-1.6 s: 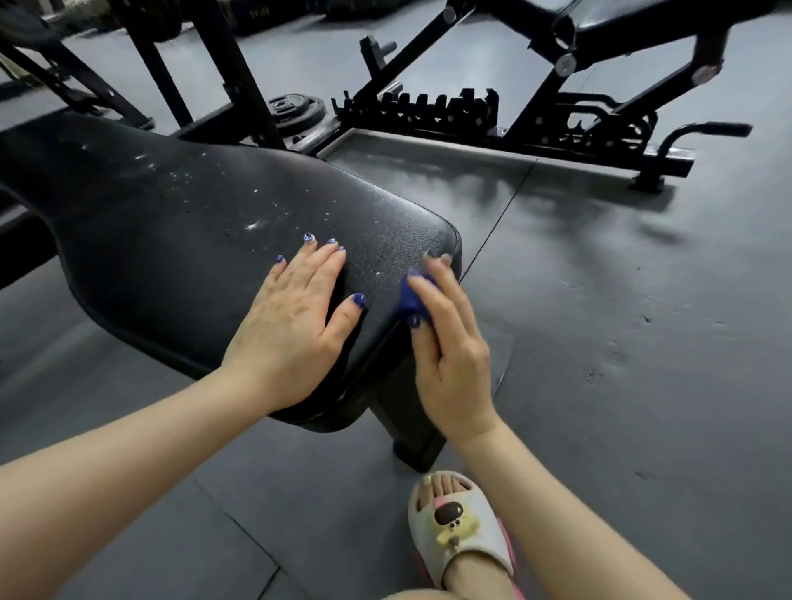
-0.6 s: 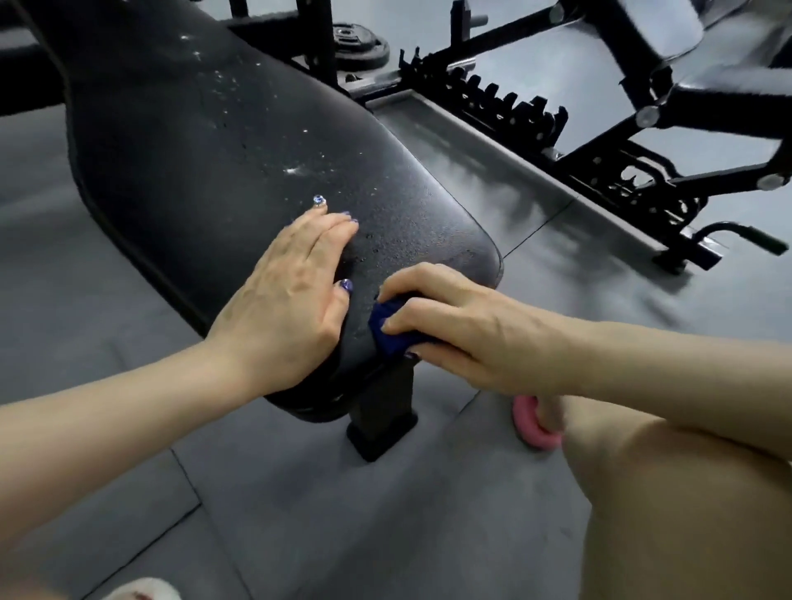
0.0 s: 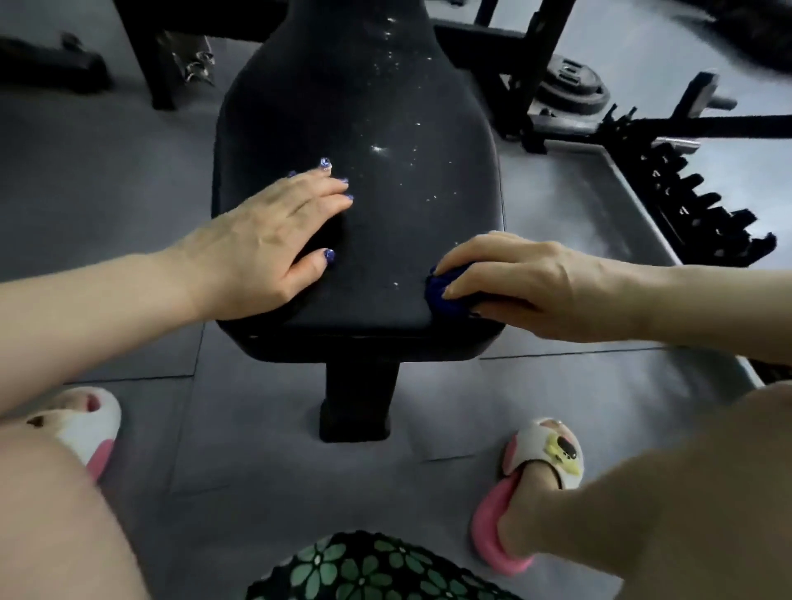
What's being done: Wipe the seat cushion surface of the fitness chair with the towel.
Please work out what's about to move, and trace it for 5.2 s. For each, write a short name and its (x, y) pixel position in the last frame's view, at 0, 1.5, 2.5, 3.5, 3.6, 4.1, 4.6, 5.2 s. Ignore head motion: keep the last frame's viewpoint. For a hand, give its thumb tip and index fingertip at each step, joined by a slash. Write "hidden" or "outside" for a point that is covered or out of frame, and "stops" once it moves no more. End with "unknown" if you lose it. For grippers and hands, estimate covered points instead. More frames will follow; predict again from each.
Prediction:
blue towel: (445, 292) (512, 276) (512, 275) (472, 247) (484, 264) (518, 254) (501, 153) (488, 144)
left hand: (329, 251)/(344, 197) (386, 240)/(327, 210) (407, 238)/(354, 195) (424, 247)/(373, 201) (427, 246)/(375, 200) (481, 176)/(445, 128) (468, 175)/(433, 131) (440, 177)/(406, 124)
right hand: (469, 296)/(447, 287) (511, 286)/(512, 268) (513, 300)/(515, 260) (485, 242)/(473, 233) (502, 273)/(485, 266) (515, 278)/(514, 241) (501, 162)/(500, 140) (500, 144)/(486, 137)

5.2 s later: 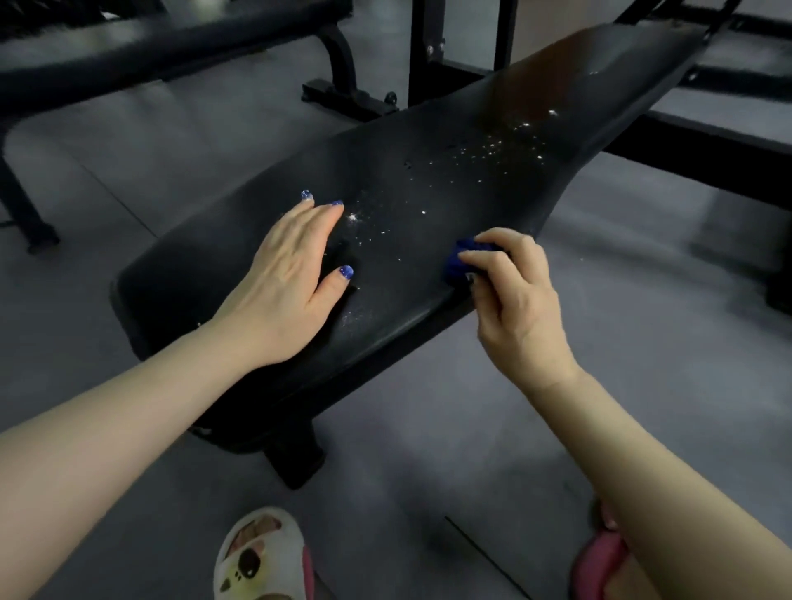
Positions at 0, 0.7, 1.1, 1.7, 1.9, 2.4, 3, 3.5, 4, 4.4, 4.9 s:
blue towel: (464, 262) (463, 292) (558, 209) (489, 250) (476, 282) (512, 257) (548, 222) (570, 190) (554, 183) (558, 176) (567, 191)
left hand: (342, 264)/(335, 200) (444, 188)/(435, 147) (453, 201)/(449, 161) (437, 195)/(434, 151) (443, 199)/(438, 163) (448, 205)/(447, 182) (510, 170)/(510, 154) (513, 168)/(512, 154) (508, 167)/(507, 147) (510, 168)/(509, 147) (533, 135)/(539, 103)
right hand: (478, 269)/(471, 254) (459, 307)/(462, 279) (554, 217)/(555, 201) (495, 253)/(483, 247) (491, 283)/(471, 274) (527, 250)/(504, 242) (536, 227)/(536, 205) (567, 198)/(571, 182) (565, 179)/(557, 176) (564, 170)/(557, 166) (569, 194)/(567, 185)

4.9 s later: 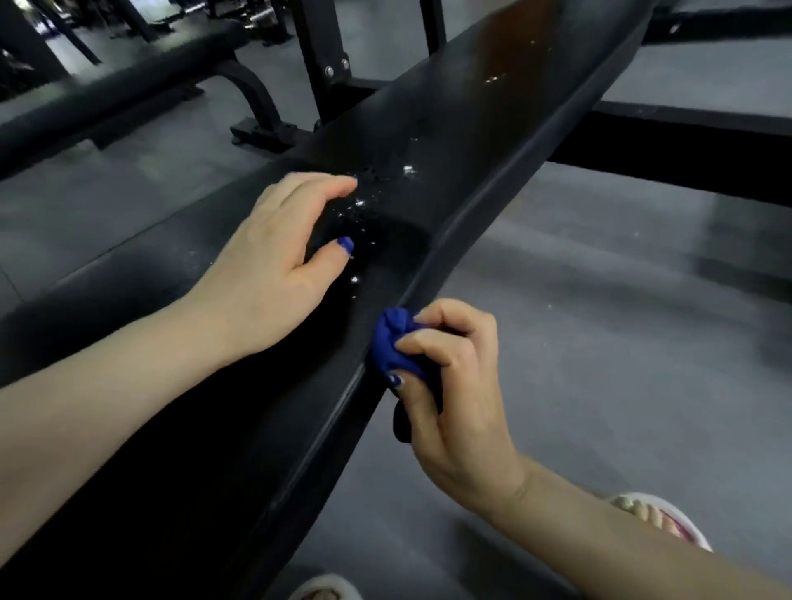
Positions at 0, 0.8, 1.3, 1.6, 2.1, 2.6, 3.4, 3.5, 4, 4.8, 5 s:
blue towel: (398, 348) (486, 171) (421, 246) (387, 286) (495, 198) (543, 165) (494, 153) (488, 160) (561, 96) (494, 188) (468, 222)
left hand: (341, 240)/(351, 178) (371, 231)/(379, 175) (339, 232)/(357, 173) (342, 231)/(360, 175) (370, 205)/(388, 159) (411, 172)/(421, 151) (410, 171)/(417, 151) (410, 172)/(418, 152) (407, 180)/(420, 156) (458, 126)/(461, 112) (457, 125)/(462, 112)
right hand: (400, 354)/(399, 336) (490, 179)/(488, 157) (432, 238)/(429, 233) (402, 284)/(397, 276) (490, 209)/(494, 189) (541, 172)/(546, 156) (494, 152)/(486, 143) (487, 159)/(478, 149) (562, 94)/(560, 88) (494, 187)/(488, 190) (477, 230)/(472, 226)

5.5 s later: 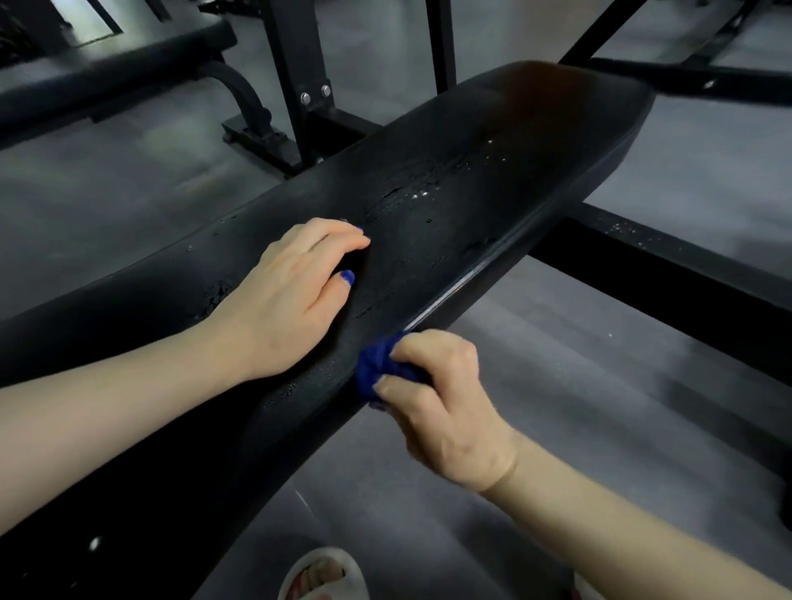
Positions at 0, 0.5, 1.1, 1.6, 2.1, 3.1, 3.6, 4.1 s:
blue towel: (381, 367) (471, 247) (515, 198) (530, 192) (592, 182) (526, 202) (599, 168) (643, 126)
left hand: (341, 271)/(365, 242) (343, 273)/(364, 241) (344, 268)/(368, 238) (459, 173)/(474, 144) (488, 181)/(499, 159) (492, 181)/(498, 161) (550, 140)/(550, 125) (553, 147)/(558, 131)
right hand: (379, 368)/(381, 367) (476, 244)/(476, 241) (519, 196)/(513, 190) (549, 203)/(540, 179) (593, 189)/(594, 177) (541, 197)/(532, 197) (598, 187)/(598, 162) (637, 147)/(641, 128)

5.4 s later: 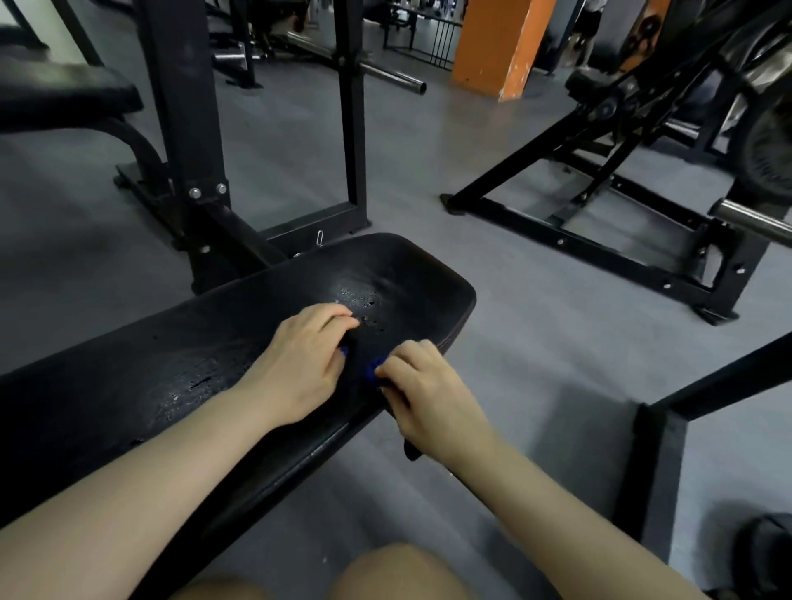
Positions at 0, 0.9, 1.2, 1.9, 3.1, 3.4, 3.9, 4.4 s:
blue towel: (377, 374) (442, 318) (438, 306) hidden (380, 294) (297, 257) (345, 317) (372, 295)
left hand: (341, 350)/(355, 321) (292, 354)/(299, 331) (291, 355)/(300, 333) (291, 359)/(303, 336) (217, 381)/(234, 344) (217, 382)/(234, 350) (217, 384)/(233, 350) (127, 434)/(150, 382)
right hand: (388, 387)/(381, 379) (437, 308)/(430, 302) (432, 330)/(430, 301) (298, 250)/(291, 250) (391, 306)/(383, 277) (296, 257)/(290, 242) (350, 325)/(338, 301) (381, 304)/(367, 281)

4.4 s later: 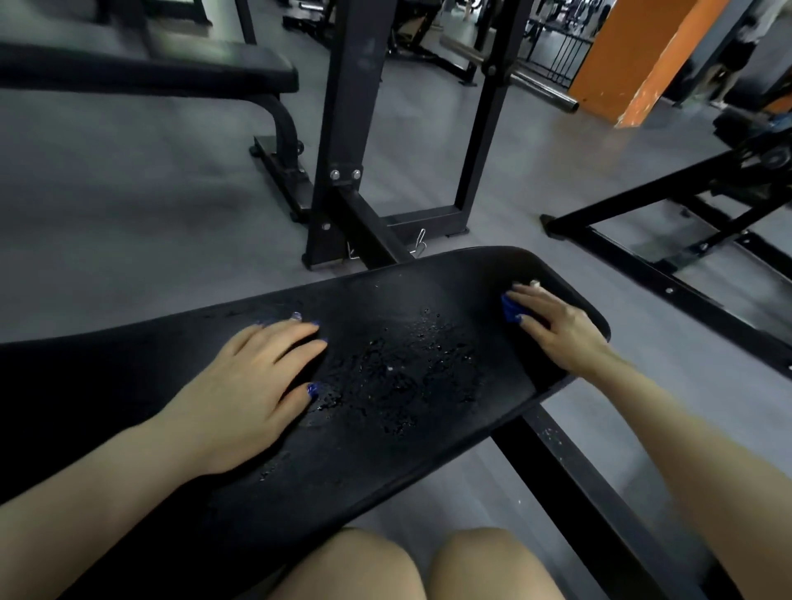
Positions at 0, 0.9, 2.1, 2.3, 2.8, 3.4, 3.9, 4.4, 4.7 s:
blue towel: (511, 308) (455, 263) (395, 302) (472, 323) (377, 411) (365, 288) (413, 364) (275, 450) (417, 313)
left hand: (313, 385)/(322, 342) (310, 383)/(323, 345) (310, 382)/(323, 344) (310, 382)/(322, 345) (235, 412)/(251, 357) (181, 431)/(218, 375) (173, 437)/(214, 376) (110, 456)/(157, 377) (83, 464)/(150, 385)
right hand: (520, 319)/(508, 293) (464, 270)/(460, 255) (407, 315)/(391, 293) (482, 337)/(466, 314) (375, 424)/(390, 371) (368, 296)/(371, 271) (422, 382)/(408, 348) (278, 485)/(277, 420) (417, 329)/(425, 306)

